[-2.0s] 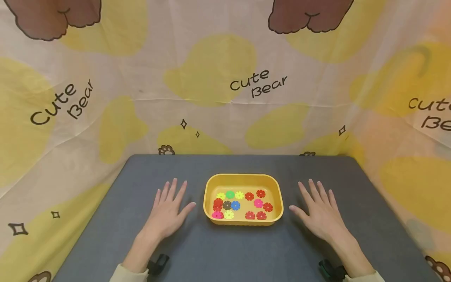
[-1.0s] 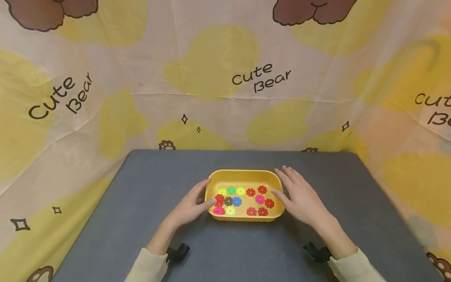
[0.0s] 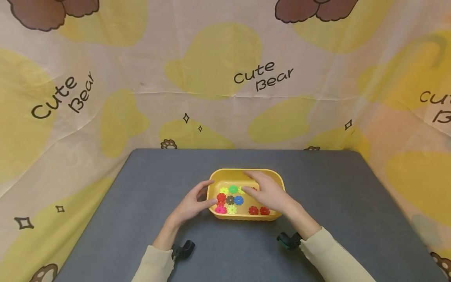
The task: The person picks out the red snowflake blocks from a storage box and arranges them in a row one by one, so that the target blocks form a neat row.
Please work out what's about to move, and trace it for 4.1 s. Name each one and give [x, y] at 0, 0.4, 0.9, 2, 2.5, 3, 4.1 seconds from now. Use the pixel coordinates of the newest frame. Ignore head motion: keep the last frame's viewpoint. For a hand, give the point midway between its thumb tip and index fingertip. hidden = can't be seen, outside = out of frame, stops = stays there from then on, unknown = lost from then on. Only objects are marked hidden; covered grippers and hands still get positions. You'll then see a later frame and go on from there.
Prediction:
red snowflake block: [221, 197] [221, 197] [221, 197] [220, 197] [219, 196] [220, 194] [233, 185]
right hand: [240, 181] [228, 186] [219, 191] [215, 200] [214, 199] [215, 196] [229, 187]

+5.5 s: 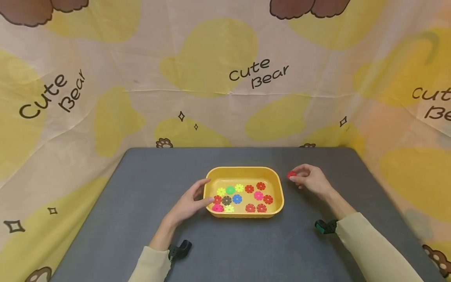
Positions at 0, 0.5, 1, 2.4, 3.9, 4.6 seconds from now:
right hand: [289, 176] [288, 182] [290, 182] [253, 171] [212, 196] [211, 200]

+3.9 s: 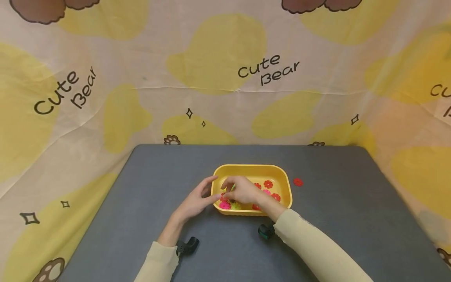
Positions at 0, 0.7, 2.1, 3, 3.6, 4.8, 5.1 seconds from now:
red snowflake block: [224, 197] [224, 198] [229, 192] [243, 192] [271, 189] [311, 181] [310, 183]
right hand: [219, 194] [218, 197] [224, 194] [239, 196] [267, 190] [308, 180] [306, 182]

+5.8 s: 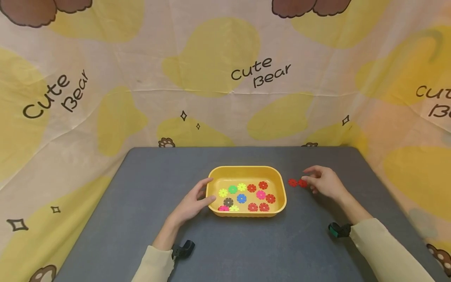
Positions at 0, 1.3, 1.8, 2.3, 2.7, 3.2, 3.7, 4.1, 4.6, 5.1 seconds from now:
right hand: [301, 176] [263, 177] [245, 182] [245, 183] [246, 185] [246, 186] [247, 189] [246, 190] [246, 191] [242, 189]

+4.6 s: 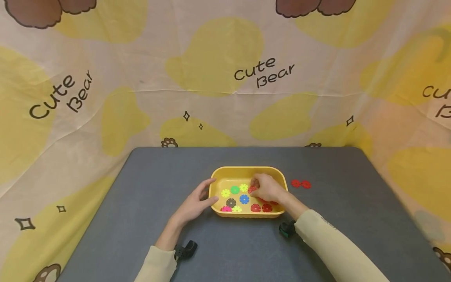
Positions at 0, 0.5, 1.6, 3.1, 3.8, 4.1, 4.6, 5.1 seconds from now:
red snowflake block: [252, 190] [249, 187] [274, 182] [317, 183] stops
right hand: [248, 191] [245, 190] [270, 183] [313, 184] [314, 183] [314, 178] [298, 176] [282, 177]

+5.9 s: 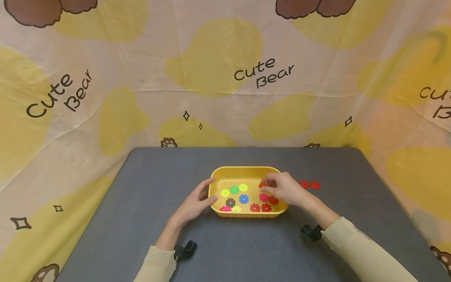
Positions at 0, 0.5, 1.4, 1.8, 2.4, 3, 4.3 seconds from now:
red snowflake block: [255, 208] [255, 208] [252, 207] [249, 203] [247, 202] [247, 202] [269, 188]
right hand: [259, 190] [251, 200] [248, 208] [244, 202] [244, 202] [245, 203] [266, 189]

